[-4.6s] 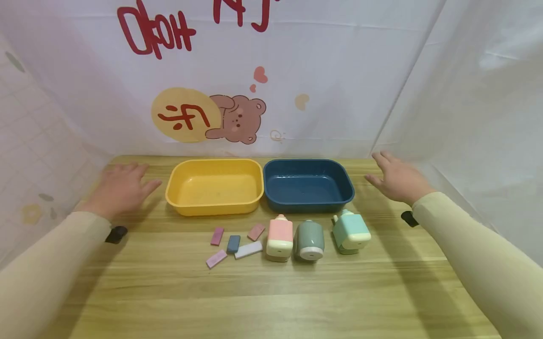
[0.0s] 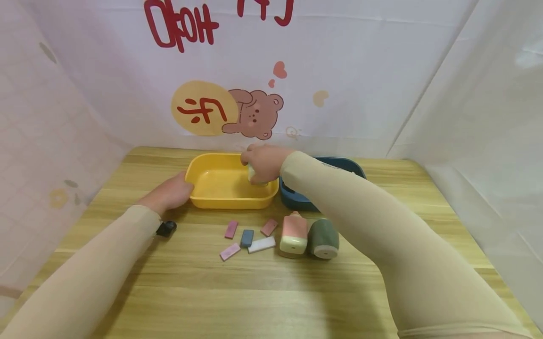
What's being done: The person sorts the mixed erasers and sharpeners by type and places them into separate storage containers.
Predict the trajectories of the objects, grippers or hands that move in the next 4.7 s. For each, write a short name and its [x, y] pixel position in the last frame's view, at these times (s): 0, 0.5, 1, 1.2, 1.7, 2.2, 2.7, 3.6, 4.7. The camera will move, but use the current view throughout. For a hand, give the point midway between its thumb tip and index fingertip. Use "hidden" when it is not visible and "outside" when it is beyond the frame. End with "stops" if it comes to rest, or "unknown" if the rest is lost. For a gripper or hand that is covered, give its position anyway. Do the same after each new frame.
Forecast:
light blue and cream pencil sharpener: [254, 171] [247, 177] [254, 184] [256, 184] [255, 184] [255, 185] [256, 177] stops
right hand: [246, 173] [244, 179] [245, 182] [246, 183] [245, 184] [246, 184] [241, 169] [299, 206] [320, 245]

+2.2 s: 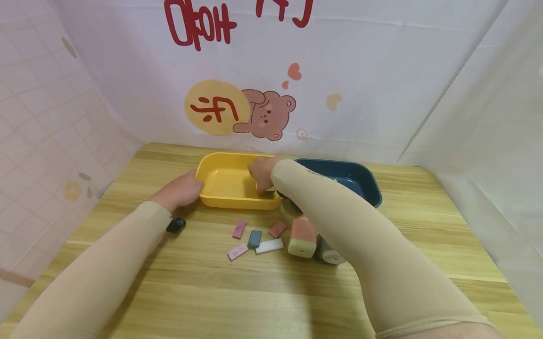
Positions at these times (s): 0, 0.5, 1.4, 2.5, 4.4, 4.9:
right hand: [256, 184] [252, 169] [311, 208] [331, 249] [330, 248] [335, 246]

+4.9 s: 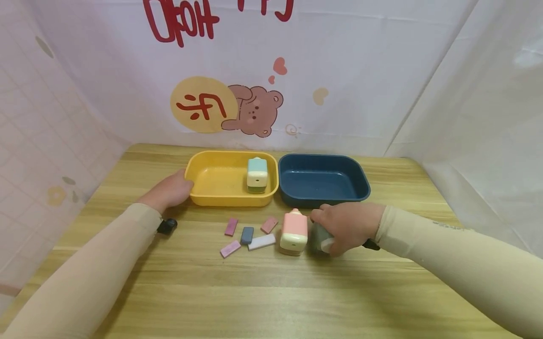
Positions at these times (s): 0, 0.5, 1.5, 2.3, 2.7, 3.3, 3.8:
gray-green rounded pencil sharpener: [322, 238] [322, 233] [323, 221] [306, 188] [285, 179] [262, 181] [263, 184]
right hand: [324, 239] [326, 236] [324, 222] [306, 185] [283, 177] [262, 180] [262, 183]

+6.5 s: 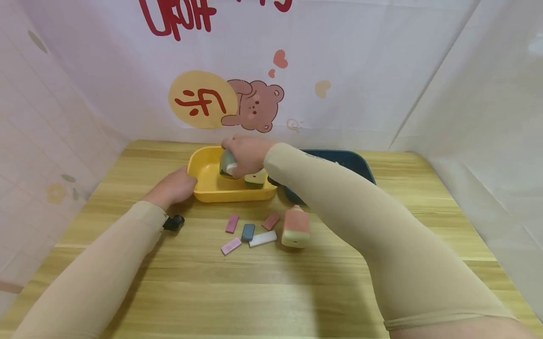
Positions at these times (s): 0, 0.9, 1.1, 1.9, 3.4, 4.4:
gray-green rounded pencil sharpener: [229, 163] [242, 174] [238, 179] stops
pink and cream pencil sharpener: [295, 228] [295, 228] [295, 228] [295, 228] [290, 215] [225, 157]
right hand: [227, 161] [238, 172] [244, 168] [283, 197] [292, 218] [220, 155]

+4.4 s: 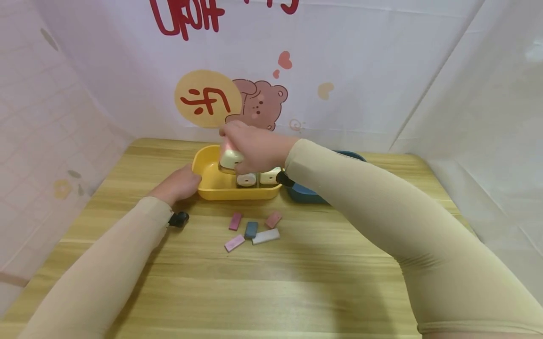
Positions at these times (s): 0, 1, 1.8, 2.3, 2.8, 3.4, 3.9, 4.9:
pink and cream pencil sharpener: [231, 154] [214, 163] [218, 171] [217, 172] [218, 172] [219, 174] [220, 173] [226, 167]
right hand: [226, 153] [212, 160] [218, 169] [217, 170] [217, 170] [220, 172] [220, 171] [289, 137]

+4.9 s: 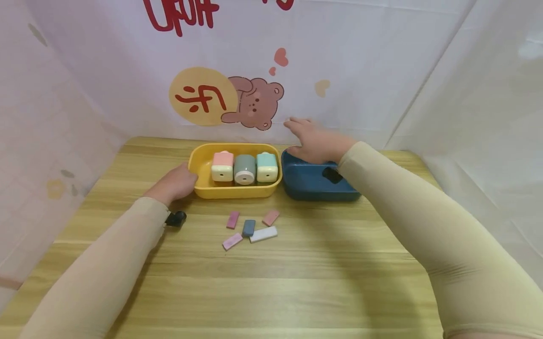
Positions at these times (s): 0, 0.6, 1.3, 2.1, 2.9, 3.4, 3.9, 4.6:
left hand: [194, 173] [196, 173] [195, 174] [196, 175] [202, 155] [246, 201] [270, 221] [272, 226]
right hand: [286, 135] [350, 151] [364, 175] [370, 184] stops

